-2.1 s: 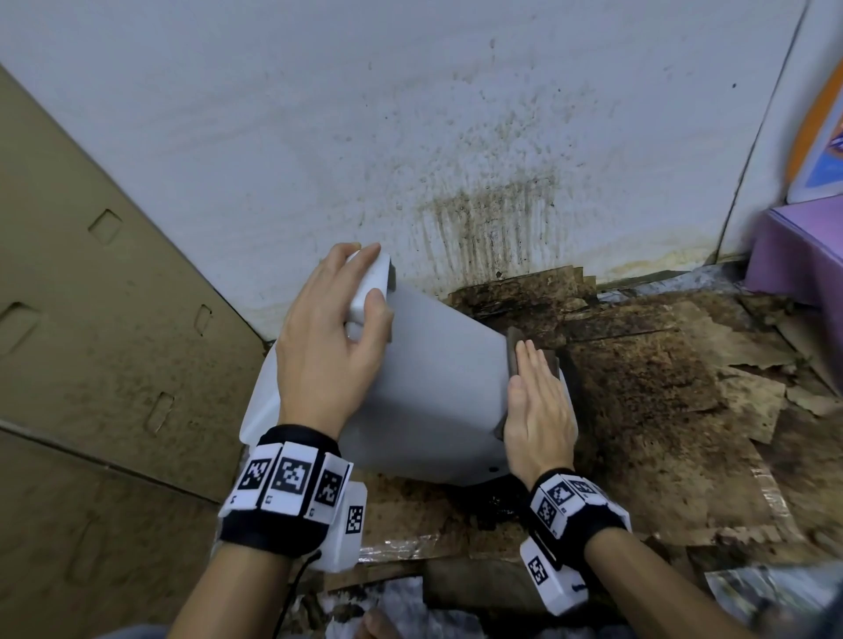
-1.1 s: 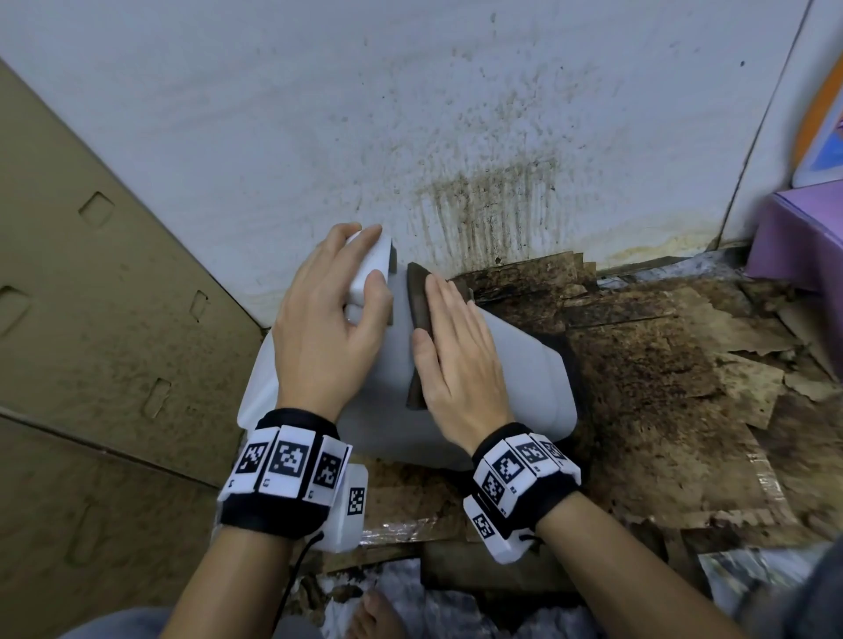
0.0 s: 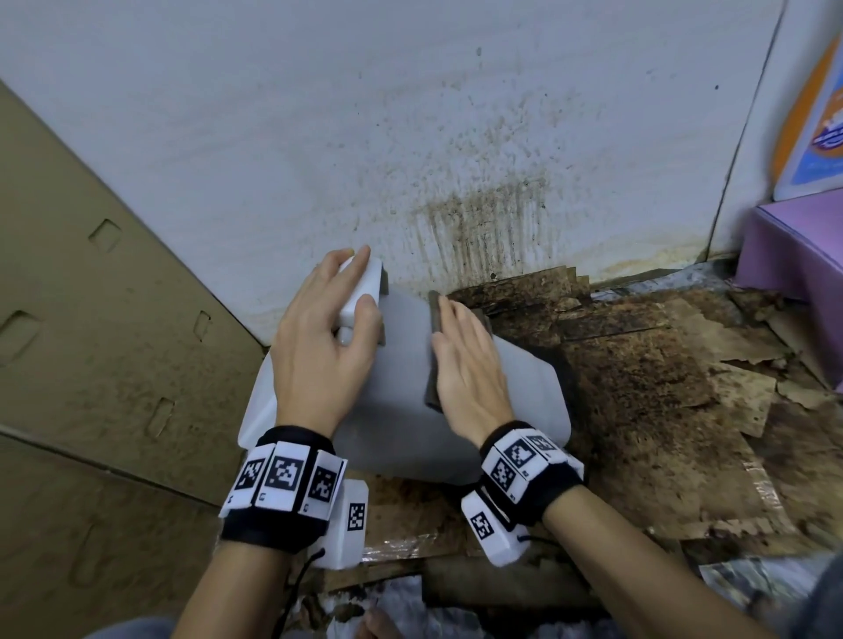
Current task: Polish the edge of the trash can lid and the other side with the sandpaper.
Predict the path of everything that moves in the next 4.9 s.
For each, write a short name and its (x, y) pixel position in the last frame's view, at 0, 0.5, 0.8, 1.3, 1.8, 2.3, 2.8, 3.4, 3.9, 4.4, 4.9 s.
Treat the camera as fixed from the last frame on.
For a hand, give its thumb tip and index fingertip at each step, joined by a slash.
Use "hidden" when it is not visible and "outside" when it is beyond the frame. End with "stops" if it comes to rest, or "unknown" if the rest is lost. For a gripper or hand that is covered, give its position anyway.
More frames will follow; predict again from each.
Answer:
grey trash can with white lid: (402, 385) (404, 384) (409, 384) (410, 384) (398, 382) (384, 394) (383, 397) (388, 391) (415, 382) (449, 378) (496, 387)
dark folded sandpaper: (441, 345) (461, 352) (525, 375) (529, 373) (446, 306) (382, 280) (385, 274) (420, 295) (463, 275) (557, 278) (651, 306)
left hand: (362, 296)/(369, 251) (360, 301)/(352, 250) (357, 298)/(352, 249) (364, 298)/(323, 237) (348, 303)/(342, 235) (337, 303)/(325, 241) (345, 298)/(331, 233) (381, 295)/(367, 229) (396, 292)/(394, 239) (363, 318)/(345, 295) (395, 337)/(338, 339)
right hand: (445, 332)/(447, 293) (457, 343)/(456, 334) (521, 362)/(535, 344) (539, 357)/(532, 345) (464, 268)/(441, 246) (385, 309)/(365, 269) (385, 307)/(375, 265) (424, 264)/(418, 229) (457, 265)/(464, 221) (551, 265)/(546, 222) (608, 283)/(627, 242)

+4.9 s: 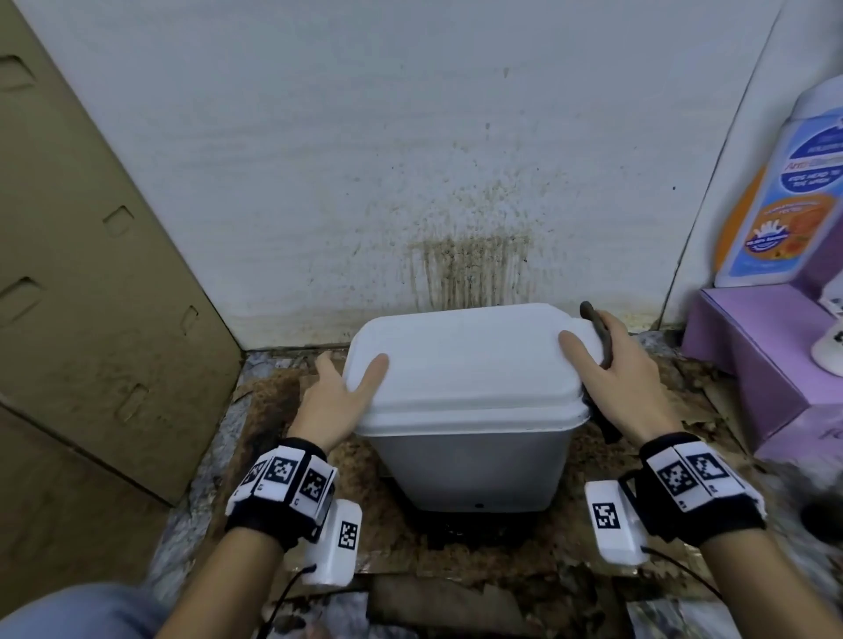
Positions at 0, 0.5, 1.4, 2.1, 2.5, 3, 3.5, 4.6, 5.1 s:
grey trash can with white lid: (468, 406) (477, 407) (476, 403) (476, 390) (478, 389) (489, 394) (462, 399) (433, 396) (412, 394)
dark folded sandpaper: (601, 353) (624, 373) (614, 346) (572, 334) (579, 353) (571, 409) (542, 406) (493, 379) (474, 382)
left hand: (387, 350)/(330, 347) (388, 325)/(347, 319) (428, 366)/(356, 367) (469, 386)/(387, 366) (449, 363)/(401, 327) (445, 339)/(433, 308) (422, 352)/(410, 316) (477, 384)/(452, 341) (447, 380)/(428, 335)
right hand: (569, 329)/(588, 299) (592, 362)/(629, 337) (627, 314)/(611, 297) (540, 341)/(530, 312) (543, 348)/(551, 321) (532, 387)/(578, 358) (512, 405)/(548, 372) (494, 382)/(498, 349) (485, 358)/(483, 332)

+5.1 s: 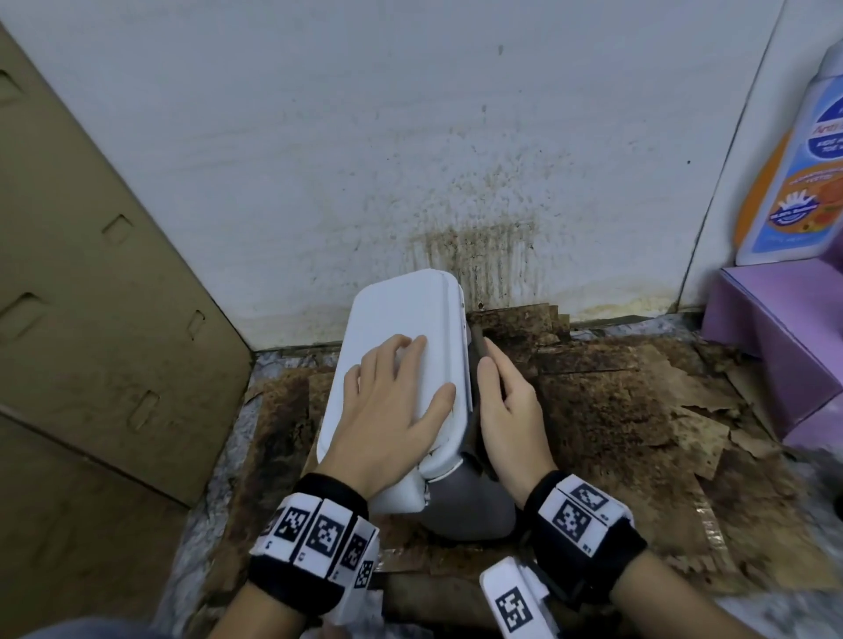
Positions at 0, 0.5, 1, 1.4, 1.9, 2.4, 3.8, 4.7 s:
dark folded sandpaper: (476, 382) (453, 388) (460, 397) (453, 365) (439, 312) (441, 309) (436, 313) (429, 326)
left hand: (445, 383)/(426, 335) (426, 376)/(421, 332) (437, 377)/(431, 330) (430, 375)/(423, 328) (407, 375)/(408, 326) stops
right hand: (486, 357)/(484, 329) (463, 386)/(462, 344) (462, 424)/(467, 371) (452, 355)/(453, 315) (427, 291)/(428, 261) (432, 283)/(424, 263) (420, 275)/(410, 265) (434, 350)/(425, 320)

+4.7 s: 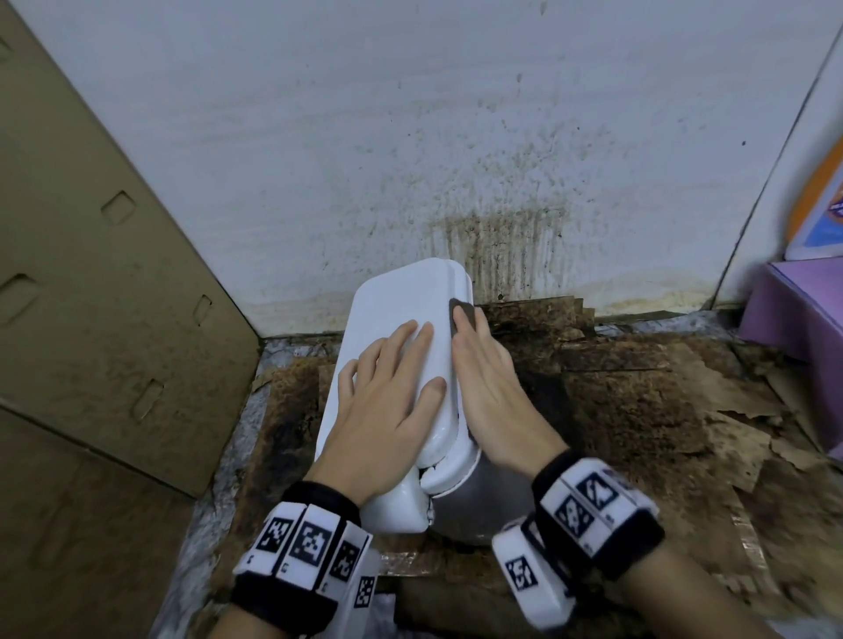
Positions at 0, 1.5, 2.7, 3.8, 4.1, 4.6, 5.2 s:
dark folded sandpaper: (461, 323) (457, 343) hidden hidden (454, 340) (442, 368) (443, 408)

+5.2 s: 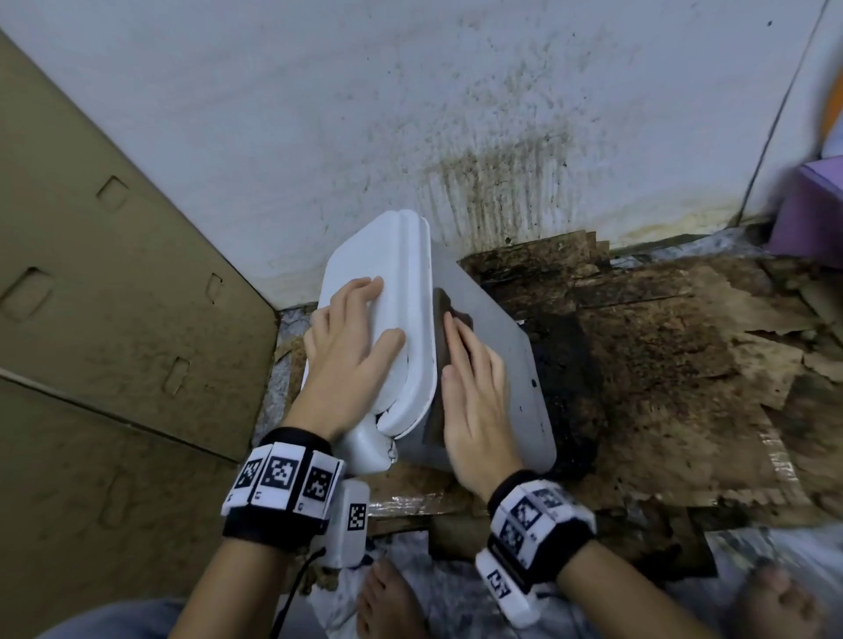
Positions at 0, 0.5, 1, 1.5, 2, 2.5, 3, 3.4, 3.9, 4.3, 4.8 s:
dark folded sandpaper: (445, 349) (439, 348) (458, 359) (508, 394) (448, 357) (519, 400) (477, 376) (451, 364) (506, 384) (461, 365) (455, 359)
left hand: (395, 329)/(386, 282) (381, 329)/(374, 276) (378, 326)/(358, 277) (375, 327)/(359, 277) (379, 326)/(362, 277) (368, 329)/(354, 280) (362, 330)/(352, 280) (369, 329)/(355, 278) (368, 331)/(356, 280) (373, 327)/(360, 277) (382, 326)/(366, 275)
right hand: (453, 366)/(447, 318) (439, 367)/(441, 323) (461, 377)/(462, 337) (513, 406)/(513, 372) (456, 384)/(452, 338) (523, 412)/(525, 382) (476, 394)/(480, 355) (459, 384)/(454, 339) (513, 402)/(511, 370) (461, 377)/(464, 338) (469, 385)/(461, 340)

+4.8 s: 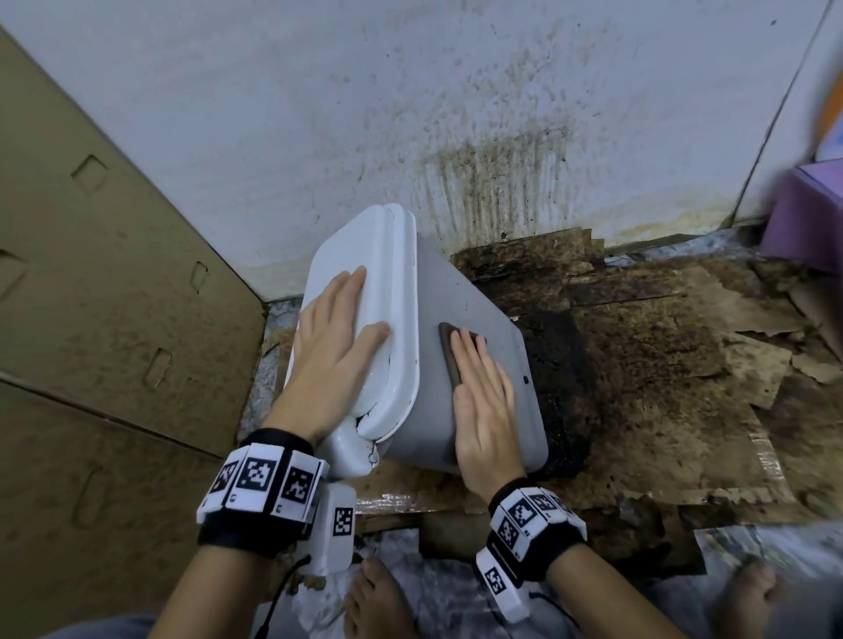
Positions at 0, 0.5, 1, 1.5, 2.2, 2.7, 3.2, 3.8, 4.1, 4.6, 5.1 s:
dark folded sandpaper: (453, 356) (437, 346) (438, 305) (480, 331) (493, 347) (501, 352) (473, 329) (459, 342) (489, 360) (465, 354) (427, 348)
left hand: (379, 320)/(362, 267) (368, 324)/(352, 268) (384, 324)/(366, 263) (375, 327)/(359, 266) (348, 335)/(336, 276) (347, 335)/(337, 275) (355, 332)/(344, 274) (356, 334)/(345, 274) (359, 332)/(348, 273) (361, 331)/(350, 273) (369, 329)/(355, 270)
right hand: (467, 382)/(460, 337) (429, 340)/(437, 300) (420, 271)/(433, 241) (471, 311)/(480, 286) (480, 324)/(497, 310) (487, 326)/(504, 317) (459, 329)/(473, 309) (465, 365)/(463, 323) (493, 380)/(493, 345) (462, 376)/(462, 333) (426, 370)/(419, 317)

